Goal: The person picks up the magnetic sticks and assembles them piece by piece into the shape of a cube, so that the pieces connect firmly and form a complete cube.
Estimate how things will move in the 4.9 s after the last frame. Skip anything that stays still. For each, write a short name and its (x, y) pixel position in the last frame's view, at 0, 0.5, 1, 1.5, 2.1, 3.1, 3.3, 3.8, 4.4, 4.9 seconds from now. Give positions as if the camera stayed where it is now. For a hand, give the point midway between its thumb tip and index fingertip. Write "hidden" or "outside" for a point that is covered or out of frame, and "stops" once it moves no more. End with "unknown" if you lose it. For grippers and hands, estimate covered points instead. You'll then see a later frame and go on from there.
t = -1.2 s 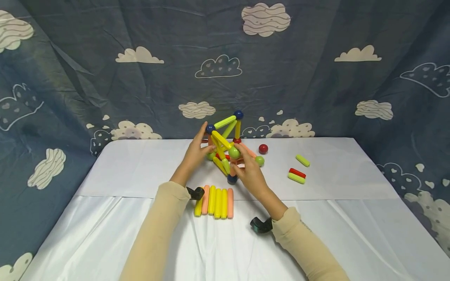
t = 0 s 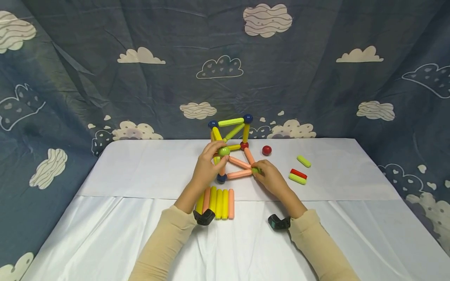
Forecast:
long pink magnetic stick: (231, 205) (231, 205) (232, 207) (240, 181) (236, 151) stops
red magnetic ball: (267, 151) (267, 151) (267, 151) (267, 151) (267, 151) (267, 151) (267, 150) (268, 150) (262, 149) (258, 149)
left hand: (234, 151) (224, 149) (222, 149) (223, 149) (224, 149) (235, 150) stops
right hand: (258, 170) (252, 176) (238, 204) (246, 183) (242, 152) (268, 151) (272, 148) (272, 147) (268, 147) (266, 150)

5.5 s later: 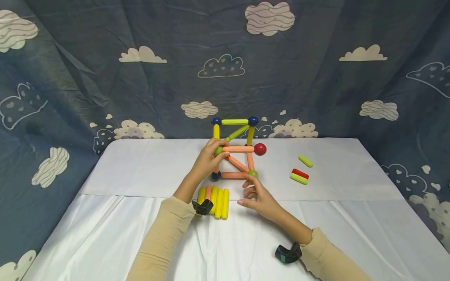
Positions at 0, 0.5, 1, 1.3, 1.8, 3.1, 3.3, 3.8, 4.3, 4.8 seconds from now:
long yellow magnetic stick: (226, 204) (225, 204) (231, 199) (252, 180) (260, 162) (256, 162) stops
long yellow magnetic stick: (201, 198) (201, 198) (201, 198) (201, 198) (201, 198) (201, 198) (201, 198) (200, 203) (197, 197) (197, 178)
short lime green magnetic stick: (299, 179) (299, 179) (299, 179) (299, 179) (299, 179) (299, 179) (299, 179) (297, 181) (289, 176) (255, 173)
left hand: (236, 149) (236, 149) (237, 149) (236, 149) (236, 149) (223, 151) (214, 166) (212, 193) (206, 184) (202, 171)
right hand: (246, 187) (230, 200) (238, 189) (255, 169) (264, 157) (273, 156) (289, 165) (299, 179) (290, 174) (258, 173)

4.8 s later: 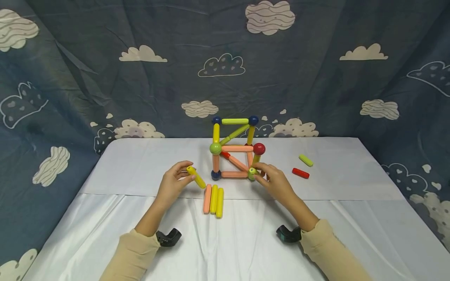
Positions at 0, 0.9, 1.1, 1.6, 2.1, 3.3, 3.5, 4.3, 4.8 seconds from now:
long yellow magnetic stick: (197, 177) (231, 169) (233, 168) (230, 171) (231, 172) (231, 161) stops
short lime green magnetic stick: (255, 172) (246, 172) (247, 172) (247, 172) stops
left hand: (202, 170) (233, 168) (236, 166) (241, 166) (245, 170) (229, 151) stops
right hand: (258, 172) (248, 172) (248, 172) (248, 172) (247, 172) (243, 166) (243, 165) (262, 149) (261, 151)

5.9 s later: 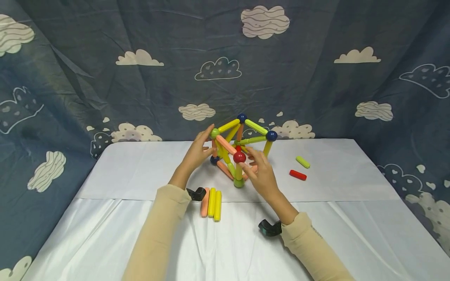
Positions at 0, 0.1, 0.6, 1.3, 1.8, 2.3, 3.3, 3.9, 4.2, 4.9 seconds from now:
long pink magnetic stick: (226, 144) (226, 144) (224, 143) (219, 136) stops
red magnetic ball: (240, 158) (239, 158) (239, 158) (222, 152) stops
long yellow magnetic stick: (239, 172) (239, 172) (239, 173) (223, 167) (219, 164) stops
long yellow magnetic stick: (218, 206) (218, 206) (218, 206) (218, 206) (218, 206) (218, 206) (228, 189) (242, 150) stops
left hand: (221, 136) (219, 135) (247, 156) (232, 151) (228, 148) stops
right hand: (250, 155) (259, 150) (274, 136) (269, 146) (267, 151) (241, 184) (237, 189) (251, 151) (249, 151) (273, 157)

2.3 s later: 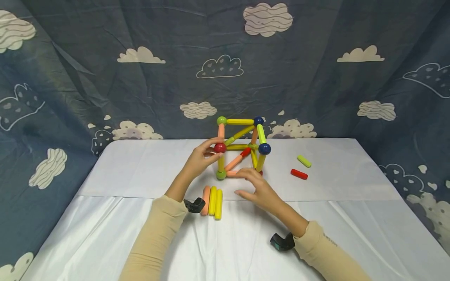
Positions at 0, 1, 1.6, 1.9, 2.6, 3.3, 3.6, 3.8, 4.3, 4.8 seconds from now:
long yellow magnetic stick: (219, 205) (229, 188) (244, 149) stops
long pink magnetic stick: (206, 201) (206, 201) (206, 201) (206, 201) (206, 201) (207, 203) (208, 204) (207, 197) (209, 181) (227, 169)
short red magnetic stick: (300, 174) (300, 174) (300, 174) (300, 174) (299, 174) (299, 174) (299, 177) (295, 176) (263, 172) (251, 171)
right hand: (242, 183) (238, 187) (253, 150) (251, 150) (274, 157) (301, 174) (301, 176) (297, 176) (266, 173) (253, 170)

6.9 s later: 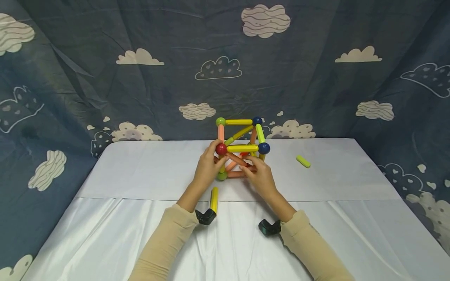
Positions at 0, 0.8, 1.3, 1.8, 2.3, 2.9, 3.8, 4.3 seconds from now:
magnetic stick cube frame: (240, 149) (242, 151) (246, 157) stops
red magnetic ball: (221, 149) (222, 151) (226, 157) stops
long yellow magnetic stick: (243, 148) (244, 150) (248, 157) stops
short red magnetic stick: (250, 169) (252, 172) (256, 178) stops
long yellow magnetic stick: (214, 201) (214, 201) (214, 201) (213, 202) (208, 197) (201, 145) (241, 129) (236, 133)
short lime green magnetic stick: (303, 162) (303, 162) (303, 162) (304, 162) (304, 158) (272, 136) (258, 146) (259, 146)
left hand: (232, 149) (233, 152) (231, 163) (225, 194) (219, 186) (208, 136) (243, 120) (247, 129)
right hand: (248, 162) (269, 151) (279, 159) (304, 155) (307, 155) (277, 135) (261, 145) (261, 145)

